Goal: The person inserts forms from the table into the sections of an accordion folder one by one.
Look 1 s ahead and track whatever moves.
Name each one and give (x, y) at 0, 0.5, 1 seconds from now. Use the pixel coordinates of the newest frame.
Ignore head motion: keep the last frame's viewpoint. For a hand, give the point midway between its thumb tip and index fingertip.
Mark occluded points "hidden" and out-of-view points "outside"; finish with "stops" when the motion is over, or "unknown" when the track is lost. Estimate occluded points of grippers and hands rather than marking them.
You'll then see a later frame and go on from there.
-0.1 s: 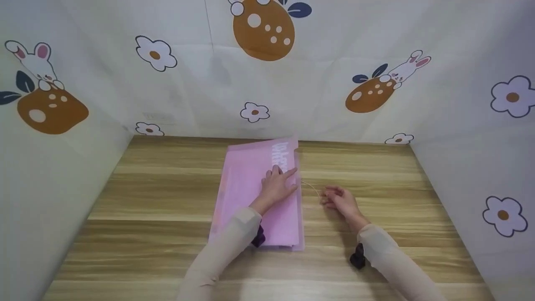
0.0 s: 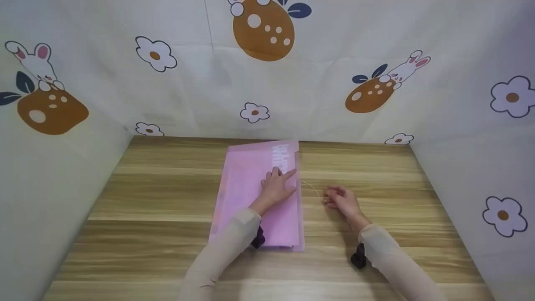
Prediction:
left hand: (292, 181) (289, 188) (288, 191)
right hand: (324, 192) (337, 187) (351, 180)

